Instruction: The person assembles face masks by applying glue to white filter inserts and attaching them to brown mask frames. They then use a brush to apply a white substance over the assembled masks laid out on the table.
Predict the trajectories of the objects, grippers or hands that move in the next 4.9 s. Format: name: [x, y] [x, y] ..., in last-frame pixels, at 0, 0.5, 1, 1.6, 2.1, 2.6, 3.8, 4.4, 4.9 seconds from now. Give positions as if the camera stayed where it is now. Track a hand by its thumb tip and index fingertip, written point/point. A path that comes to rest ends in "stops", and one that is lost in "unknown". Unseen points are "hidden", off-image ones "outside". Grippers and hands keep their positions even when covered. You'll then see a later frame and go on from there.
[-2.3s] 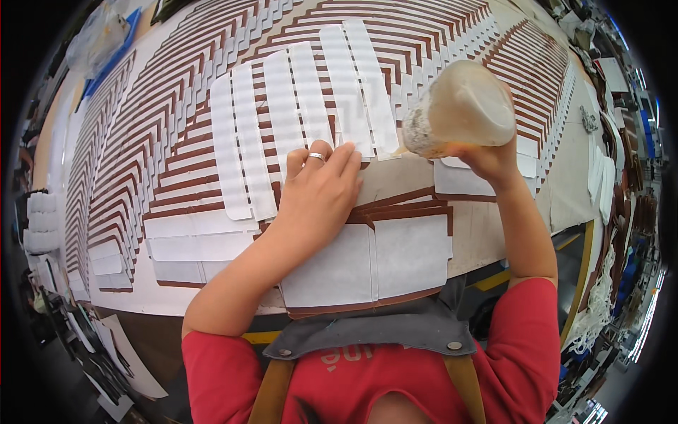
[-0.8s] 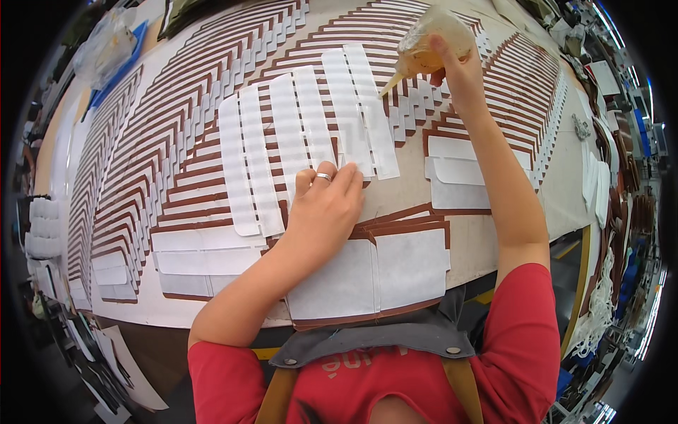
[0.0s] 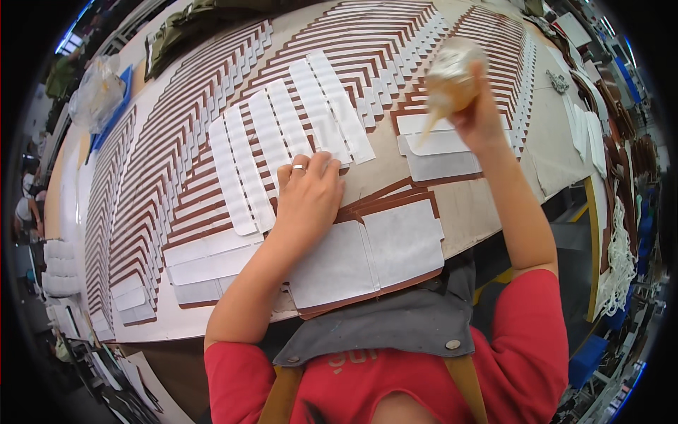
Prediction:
glue squeeze bottle: [453, 79] [562, 152] stops
white slotted insert strip: [239, 170] [239, 170] [239, 172] [234, 201] [334, 211] [362, 245] stops
left hand: [336, 182]/[333, 165] [244, 202]/[231, 190] [246, 231]/[239, 220] [196, 286]/[179, 254] [248, 260]/[234, 259] [295, 280]/[293, 266] [294, 279]/[297, 257] [294, 283]/[294, 261] [345, 266]/[345, 248]
right hand: [479, 62]/[448, 66] [558, 143]/[568, 125] [507, 109]/[508, 87] [379, 163]/[378, 127] [424, 194]/[436, 153] [436, 249]/[431, 226] [437, 245]/[428, 222] [432, 243]/[423, 216] [386, 213]/[383, 203]

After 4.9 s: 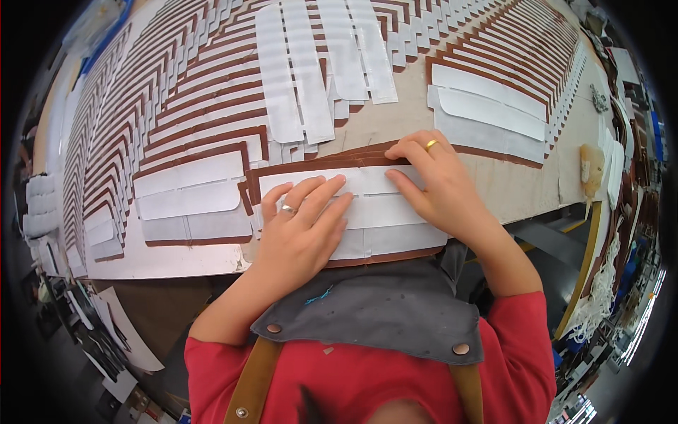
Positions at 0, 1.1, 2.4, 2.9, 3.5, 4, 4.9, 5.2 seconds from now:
white slotted insert strip: [362, 196] [361, 197] [483, 117] [487, 114] [482, 112] [503, 106] stops
brown-edged panel with white lining: [366, 240] [366, 240] [486, 153] [485, 148] [476, 144] [504, 156] [504, 156] hidden
brown-edged panel with white lining: hidden hidden [347, 196] [347, 196] [347, 196] [358, 199] [443, 179] [470, 146]
brown-edged panel with white lining: hidden hidden hidden hidden hidden hidden [420, 224] [451, 181]
left hand: [335, 221]/[340, 201] [326, 230]/[320, 186] [418, 98]/[411, 59] [417, 95]/[417, 79] [351, 87]/[344, 82] [347, 171]/[348, 148] [361, 150]/[368, 122] [415, 89]/[415, 64]
right hand: [398, 170]/[396, 158] [391, 169]/[389, 164] [531, 118]/[539, 112] [532, 119]/[533, 118] [547, 126]/[547, 120] [418, 166]/[413, 144] [525, 149]/[519, 143] [533, 125]/[535, 120]

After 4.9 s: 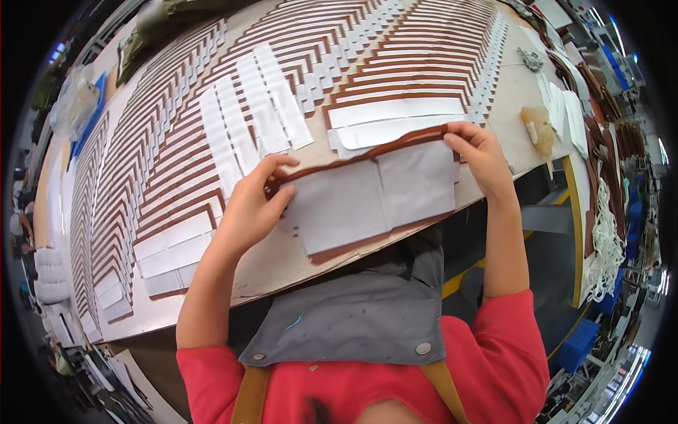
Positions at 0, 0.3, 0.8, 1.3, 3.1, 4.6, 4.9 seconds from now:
white slotted insert strip: [229, 132] [229, 132] [229, 132] [229, 132] [220, 116] [370, 116] [393, 164]
brown-edged panel with white lining: [376, 194] [395, 157] [396, 155] [420, 168] [516, 93] stops
brown-edged panel with white lining: [371, 240] [397, 194] [397, 192] [333, 158] [409, 170] stops
left hand: [292, 189]/[293, 166] [326, 126]/[322, 105] [324, 127]/[318, 105] [314, 138]/[306, 113] [272, 156]/[270, 146] [280, 156]/[269, 146] [317, 200]/[309, 191]
right hand: [446, 138]/[440, 135] [457, 113]/[459, 108] [455, 115]/[460, 107] [493, 123]/[491, 115] [429, 144]/[421, 133] [447, 135]/[459, 111] [459, 179]/[460, 160]

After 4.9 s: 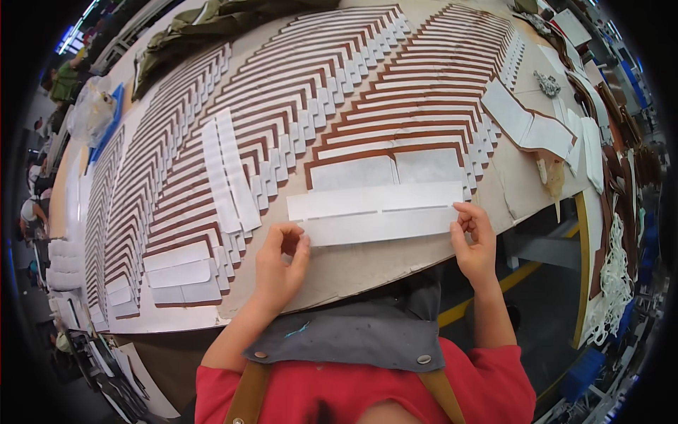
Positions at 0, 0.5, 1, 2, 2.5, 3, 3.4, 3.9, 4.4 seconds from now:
white slotted insert strip: [378, 212] [386, 179] [391, 178] stops
left hand: [305, 239]/[297, 231] [320, 212]/[323, 190] [326, 215]/[329, 190] [319, 215]/[326, 189] [319, 214]/[324, 188] [360, 205]/[368, 177] [376, 213]/[387, 187] [339, 209]/[350, 184] [334, 191]/[339, 171]
right hand: [453, 224]/[455, 205] [458, 189]/[451, 171] [461, 190]/[453, 172] [460, 194]/[449, 170] [456, 192]/[447, 167] [424, 169]/[421, 155] [401, 161]/[401, 153] [404, 158]/[405, 156] [538, 145]/[533, 128]

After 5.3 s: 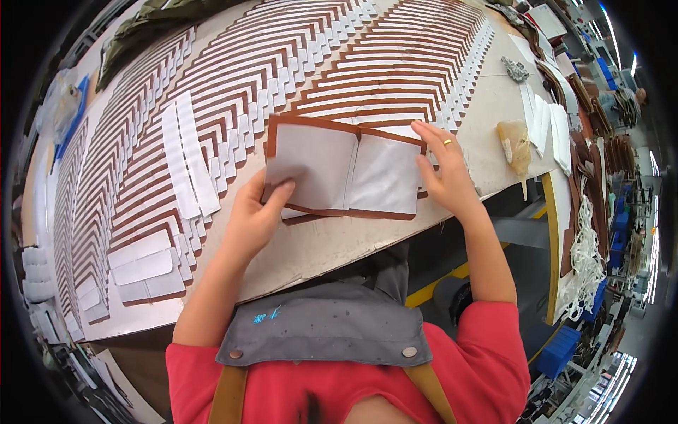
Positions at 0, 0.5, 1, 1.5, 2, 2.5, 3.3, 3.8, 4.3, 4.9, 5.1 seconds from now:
white slotted insert strip: [188, 157] [188, 157] [188, 157] [186, 154] [189, 153] [197, 177] [305, 182] [344, 175] [342, 170] stops
brown-edged panel with white lining: [347, 170] [344, 187] [342, 185] [348, 199] stops
left hand: [287, 184]/[293, 166] [282, 213]/[256, 177] [275, 214]/[272, 187] [204, 209]/[199, 196] [185, 216]/[182, 200] [151, 246]/[131, 219] [214, 225]/[208, 198] [274, 212]/[274, 194] [271, 212]/[277, 184] [279, 215]/[279, 185] [269, 212]/[273, 186]
right hand: [417, 159]/[412, 133] [414, 147]/[419, 126] [413, 149]/[417, 135] [429, 152]/[425, 134] [423, 158]/[421, 137] [357, 155]/[354, 125] [397, 160]/[402, 138] [417, 187]/[416, 167] [415, 179]/[406, 160] stops

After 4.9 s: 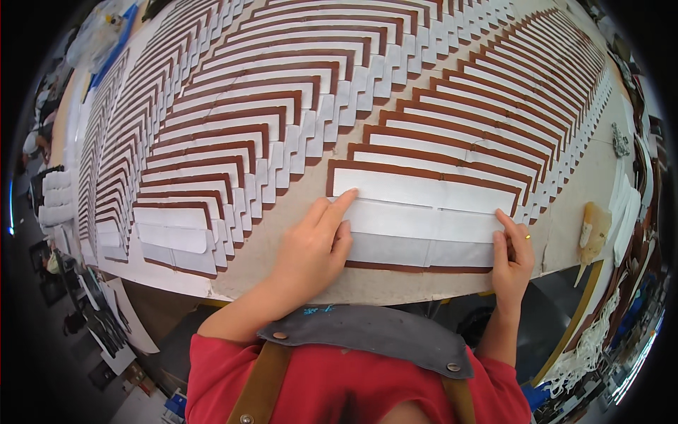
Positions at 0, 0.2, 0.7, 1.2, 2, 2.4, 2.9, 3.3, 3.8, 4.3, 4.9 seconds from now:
glue squeeze bottle: [593, 232] [593, 232] [593, 232] [593, 232] [593, 232] [593, 210] [606, 250] [593, 239] [599, 234] [608, 232] [608, 232]
white slotted insert strip: [434, 209] [433, 206] [439, 208] [439, 209] [456, 222] stops
left hand: [342, 227]/[352, 194] [331, 221]/[344, 194] [329, 219]/[340, 193] [394, 226]/[419, 204] [340, 226]/[348, 177] [273, 263]/[271, 233] [324, 188]/[324, 151] [329, 195]/[327, 156] [409, 220]/[440, 196] [411, 215]/[431, 185] unknown
right hand: [496, 234]/[498, 212] [493, 235]/[496, 208] [506, 224]/[510, 202] [448, 194]/[451, 186] [535, 197]/[533, 187] [582, 214]/[600, 204] [603, 259]/[619, 240] [589, 256]/[608, 229] [604, 243]/[609, 217] [540, 180]/[542, 162] [517, 161]/[516, 155]

